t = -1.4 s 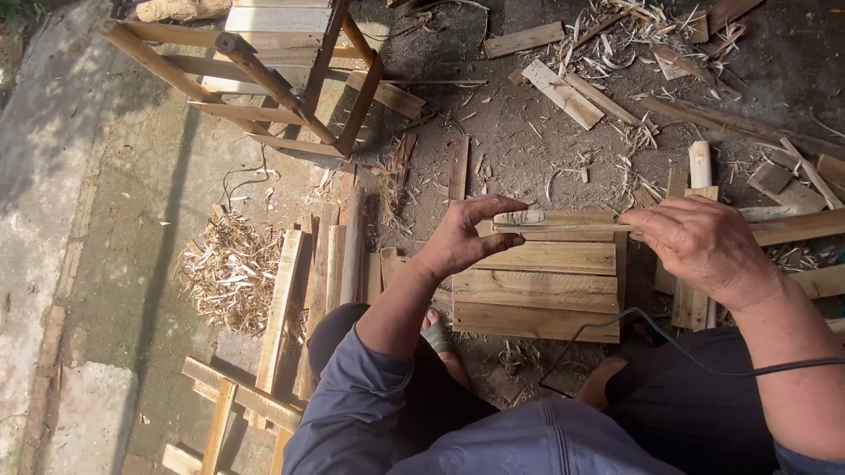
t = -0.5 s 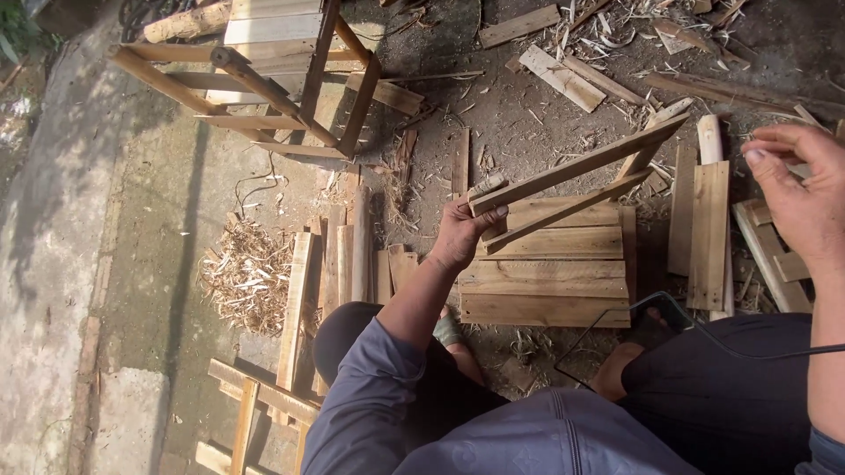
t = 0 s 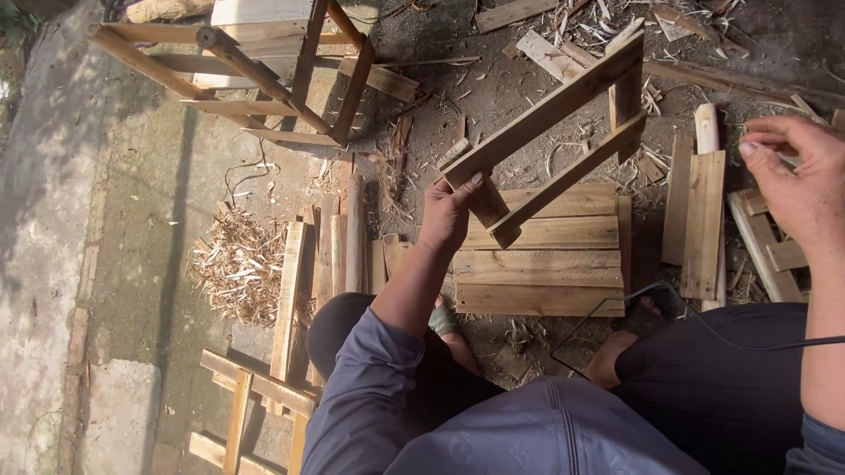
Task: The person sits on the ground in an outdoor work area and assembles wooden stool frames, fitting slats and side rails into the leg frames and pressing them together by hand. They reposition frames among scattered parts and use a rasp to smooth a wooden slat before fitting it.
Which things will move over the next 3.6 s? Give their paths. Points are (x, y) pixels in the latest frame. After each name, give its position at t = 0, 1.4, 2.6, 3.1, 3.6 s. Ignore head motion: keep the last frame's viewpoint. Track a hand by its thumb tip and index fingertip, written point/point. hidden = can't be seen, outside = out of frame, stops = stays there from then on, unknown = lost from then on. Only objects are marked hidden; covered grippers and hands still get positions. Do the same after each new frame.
small wooden slat frame: (782, 240) hidden hidden hidden (759, 221)
left hand: (483, 184)/(482, 172) (500, 184)/(493, 163) (285, 304)/(281, 300) (345, 202)/(342, 189) (462, 264)/(451, 272)
right hand: (749, 154)/(754, 130) (715, 175)/(710, 158) unknown

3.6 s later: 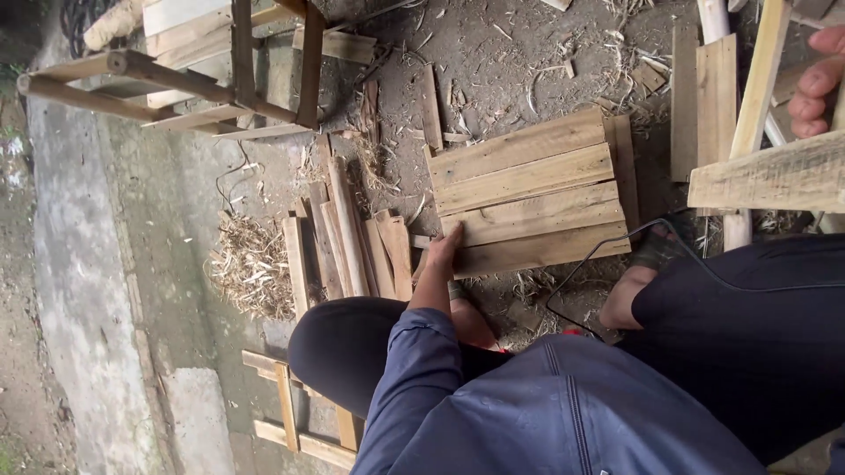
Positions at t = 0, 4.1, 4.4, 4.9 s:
small wooden slat frame: (792, 119) (809, 180) (664, 194) (433, 218)
slatted wooden seat panel: (528, 194) (280, 127) stops
left hand: (458, 226)/(453, 234) outside (559, 331)/(571, 255) (445, 272)/(447, 248)
right hand: (822, 81)/(820, 35) outside/(800, 152) (660, 252)/(641, 211) (496, 311)/(482, 232)

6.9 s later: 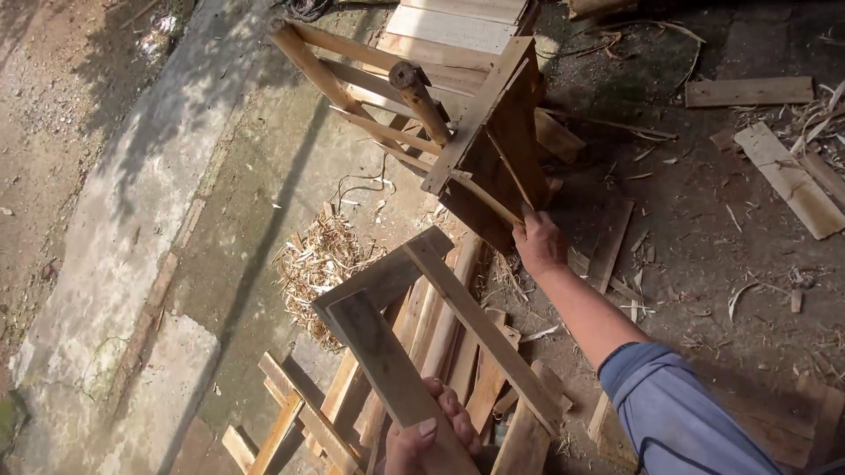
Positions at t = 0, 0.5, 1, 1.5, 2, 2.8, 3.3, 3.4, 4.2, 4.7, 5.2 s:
small wooden slat frame: (442, 359) (434, 351) (421, 353) (432, 354) (498, 365) (662, 386) (635, 376) (643, 392) (611, 370) (607, 366) (610, 377)
narrow two-slat wooden board: (491, 201) (496, 202) (502, 182) (508, 162) (522, 188) (556, 254) stops
left hand: (427, 429)/(438, 381) (426, 422)/(439, 376) (419, 433)/(431, 388) (430, 431)/(442, 385) (472, 420)/(490, 366) (584, 390)/(573, 381) (570, 356)/(549, 340) (579, 366)/(552, 347) (553, 376)/(537, 359) (548, 381)/(539, 370) (552, 385)/(544, 386)
right hand: (521, 228)/(523, 206) (492, 224)/(511, 227) (494, 203)/(516, 173) (511, 200)/(531, 158) (626, 313)/(582, 305) (704, 462)/(723, 452) (674, 449)/(690, 447) (681, 459)/(697, 447) outside outside outside

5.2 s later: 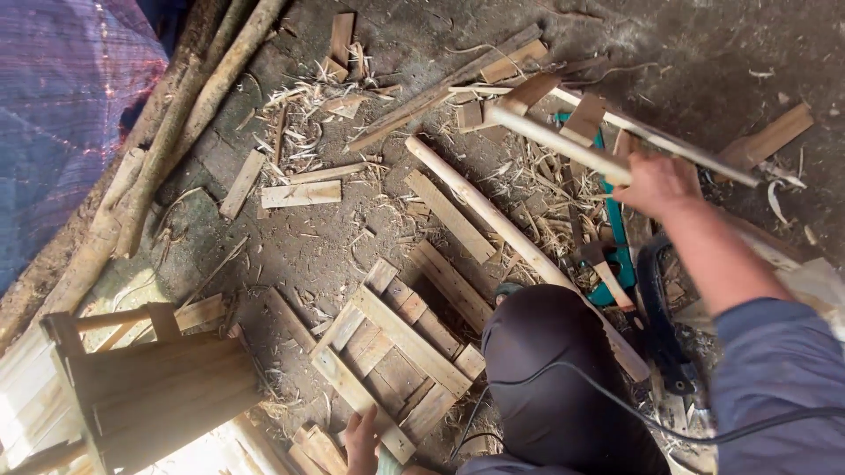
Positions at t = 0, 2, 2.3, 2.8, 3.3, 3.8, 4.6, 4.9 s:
small wooden slat frame: (395, 359) (297, 370) (313, 359) (306, 358) (312, 356) (310, 358) stops
large ladder-like wooden leg frame: (614, 142) (400, 202) (414, 212) (414, 216) (409, 214) (423, 197) (382, 218) (381, 227)
left hand: (370, 410)/(374, 415) (275, 373)/(276, 383) (299, 360)/(300, 363) (294, 363)/(306, 362) (295, 372)/(302, 375) (296, 383)/(296, 373) (296, 375)/(302, 370) (296, 376)/(300, 376)
right hand: (622, 192)/(637, 153) (497, 208)/(490, 195) (512, 217)/(500, 202) (515, 224)/(497, 197) (508, 208)/(500, 198) (527, 193)/(520, 185) (500, 239)/(482, 225) (489, 243)/(478, 230)

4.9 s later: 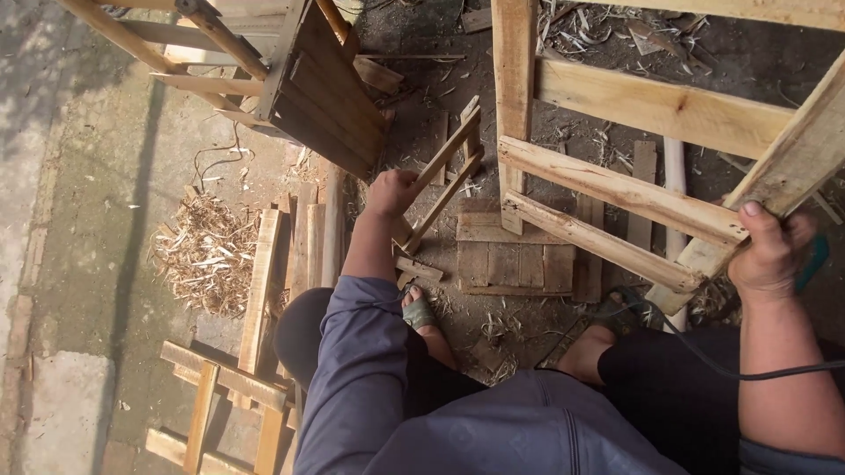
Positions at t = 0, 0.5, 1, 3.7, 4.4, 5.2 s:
small wooden slat frame: (440, 178) (444, 176) (452, 170) (385, 157) (397, 154) (387, 194)
large ladder-like wooden leg frame: (647, 125) (641, 132) (645, 127) (608, 102) (597, 109) (583, 103)
left hand: (426, 180)/(419, 185) (430, 178)/(426, 178) (423, 168)/(421, 173) (370, 149)/(385, 154) (388, 151)/(393, 150) (390, 178)/(395, 180)
right hand: (758, 213)/(743, 198) (753, 212)/(752, 210) (759, 210)/(753, 194) (701, 180)/(683, 171) (684, 183)/(689, 156) (666, 175)/(669, 162)

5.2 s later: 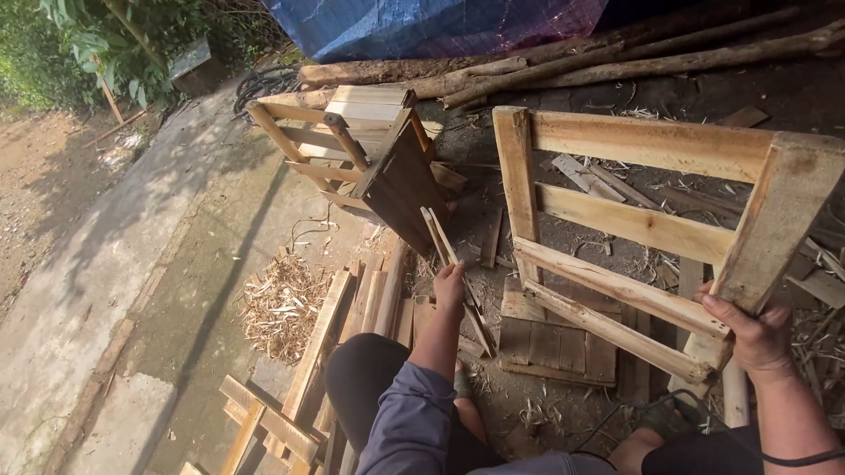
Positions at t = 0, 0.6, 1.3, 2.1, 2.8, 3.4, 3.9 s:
small wooden slat frame: (456, 277) (476, 270) (596, 256) (636, 314) (646, 284) (646, 284) (667, 288)
large ladder-like wooden leg frame: (634, 231) (651, 217) outside (832, 243) (556, 145) (490, 183) (504, 192)
left hand: (460, 264)/(464, 268) (493, 277)/(476, 269) (536, 277)/(545, 259) (588, 277)/(580, 263) (568, 130)/(571, 145) (440, 197)/(454, 205) (430, 203)/(444, 200)
right hand: (710, 303)/(712, 291) (695, 301)/(702, 297) outside (835, 299)/outside (536, 244)/(561, 228) (601, 314)/(616, 305) (596, 331)/(610, 328)

